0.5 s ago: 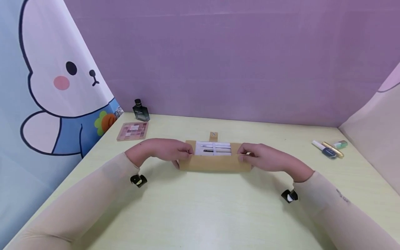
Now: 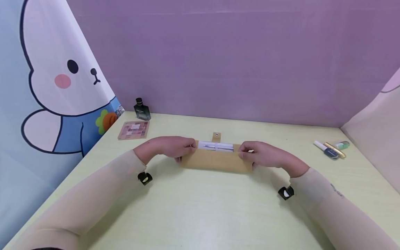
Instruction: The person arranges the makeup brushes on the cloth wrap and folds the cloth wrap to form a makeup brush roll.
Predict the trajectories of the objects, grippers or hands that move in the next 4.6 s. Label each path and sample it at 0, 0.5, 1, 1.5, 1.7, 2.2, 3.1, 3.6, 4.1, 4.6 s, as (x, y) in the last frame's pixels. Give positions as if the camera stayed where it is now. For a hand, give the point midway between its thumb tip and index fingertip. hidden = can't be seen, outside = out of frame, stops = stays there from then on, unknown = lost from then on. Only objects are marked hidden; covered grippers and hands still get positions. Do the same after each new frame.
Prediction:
left hand: (192, 152) (194, 153) (194, 155) (199, 156) (198, 159) (195, 166) (195, 166) (196, 161) (199, 155) (198, 154)
right hand: (239, 158) (239, 159) (239, 161) (236, 160) (235, 164) (234, 172) (239, 173) (237, 164) (234, 157) (234, 157)

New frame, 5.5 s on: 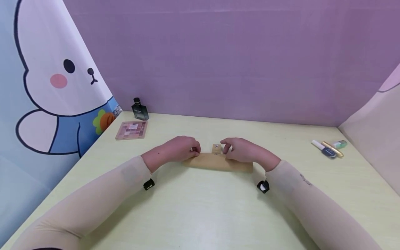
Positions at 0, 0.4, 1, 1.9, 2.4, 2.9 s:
left hand: (197, 155) (198, 154) (209, 149) (209, 157) (209, 161) unknown
right hand: (223, 149) (220, 150) (220, 154) (220, 160) (219, 161) unknown

